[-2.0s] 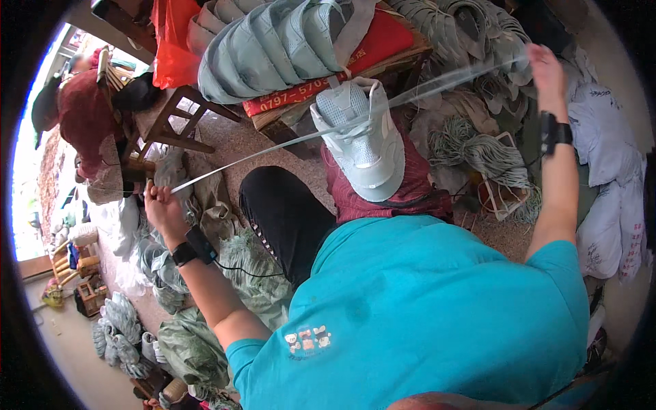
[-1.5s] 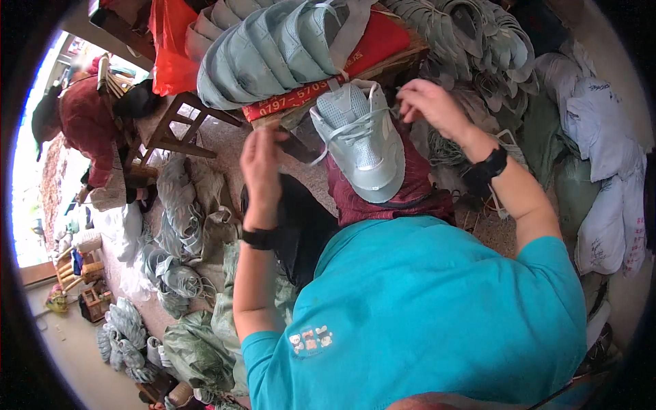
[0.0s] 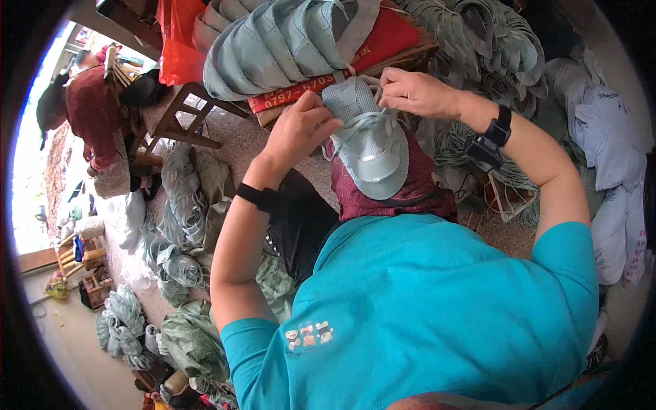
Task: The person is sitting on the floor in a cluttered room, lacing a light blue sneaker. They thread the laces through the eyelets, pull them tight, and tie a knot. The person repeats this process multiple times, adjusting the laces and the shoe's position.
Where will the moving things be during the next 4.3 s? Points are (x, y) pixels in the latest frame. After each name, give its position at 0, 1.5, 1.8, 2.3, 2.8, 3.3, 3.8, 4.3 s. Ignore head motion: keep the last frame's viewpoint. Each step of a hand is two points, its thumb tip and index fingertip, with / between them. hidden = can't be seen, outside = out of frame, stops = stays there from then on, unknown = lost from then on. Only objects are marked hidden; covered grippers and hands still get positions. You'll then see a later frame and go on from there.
light blue shoelace: (359, 123) (356, 124) (359, 124) (357, 123) (316, 123) (307, 143) (357, 111) (363, 117)
left hand: (332, 128)/(326, 121) (345, 125)/(339, 116) (347, 124)/(338, 115) (343, 121)/(335, 113) (327, 127)/(328, 123) (343, 120)/(338, 117) (350, 115)/(346, 97) (351, 112)/(351, 101)
right hand: (387, 110)/(387, 104) (369, 114)/(367, 108) (365, 108)/(362, 99) (358, 109)/(352, 98) (181, 136)/(185, 132) (121, 242)/(128, 231) (362, 92)/(363, 84) (376, 102)/(385, 98)

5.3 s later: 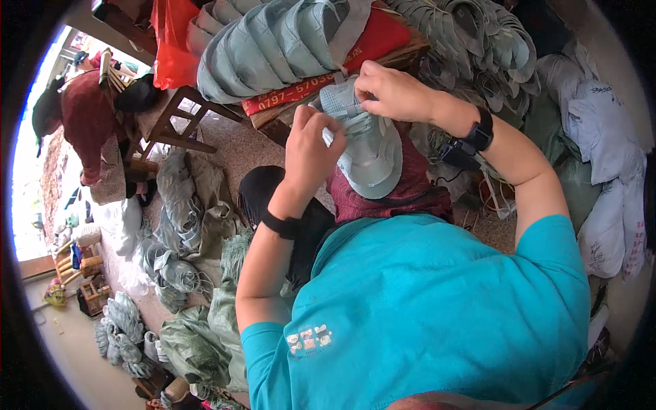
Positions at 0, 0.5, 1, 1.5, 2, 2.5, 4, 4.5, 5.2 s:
left hand: (337, 131)/(333, 128) (326, 130)/(316, 121) (337, 132)/(332, 116) (328, 132)/(329, 120) (333, 130)/(333, 124) (326, 136)/(316, 125) (210, 165)/(207, 157) (315, 125)/(319, 129) (319, 123)/(316, 111)
right hand: (366, 103)/(366, 93) (381, 86)/(380, 84) (365, 108)/(365, 98) (363, 105)/(364, 100) (362, 105)/(363, 101) (377, 95)/(374, 90) (457, 88)/(451, 83) (382, 99)/(384, 97) (372, 97)/(367, 91)

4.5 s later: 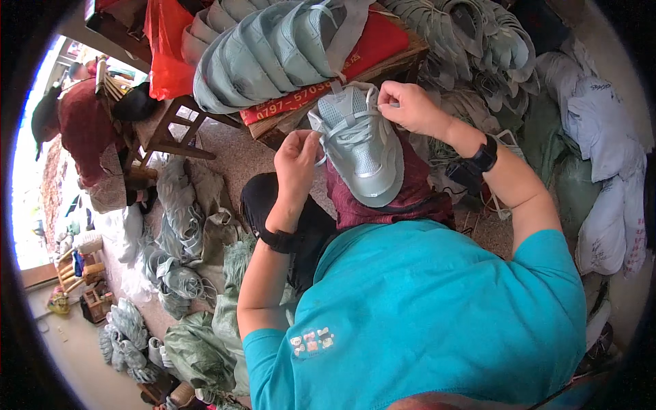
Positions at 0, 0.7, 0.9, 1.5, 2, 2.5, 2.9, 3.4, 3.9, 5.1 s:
light blue sneaker upper: (362, 146) (361, 148) (362, 147) (361, 148) (357, 152) (357, 152) (357, 152) (358, 148) (361, 148) (371, 160)
left hand: (314, 134)/(318, 137) (318, 132)/(316, 120) (318, 136)/(319, 122) (326, 122)/(321, 123) (349, 87)/(355, 95) (244, 76)/(272, 73) (299, 121)/(307, 113) (312, 134)/(313, 113) (314, 126)/(315, 113) (370, 130)/(366, 124)
right hand: (381, 106)/(383, 103) (371, 105)/(366, 99) (367, 106)/(362, 99) (376, 113)/(381, 106) (342, 69)/(341, 76) (308, 70)/(292, 81) (381, 65)/(374, 67) (388, 96)/(387, 96) (381, 101)/(383, 94) (346, 82)/(344, 91)

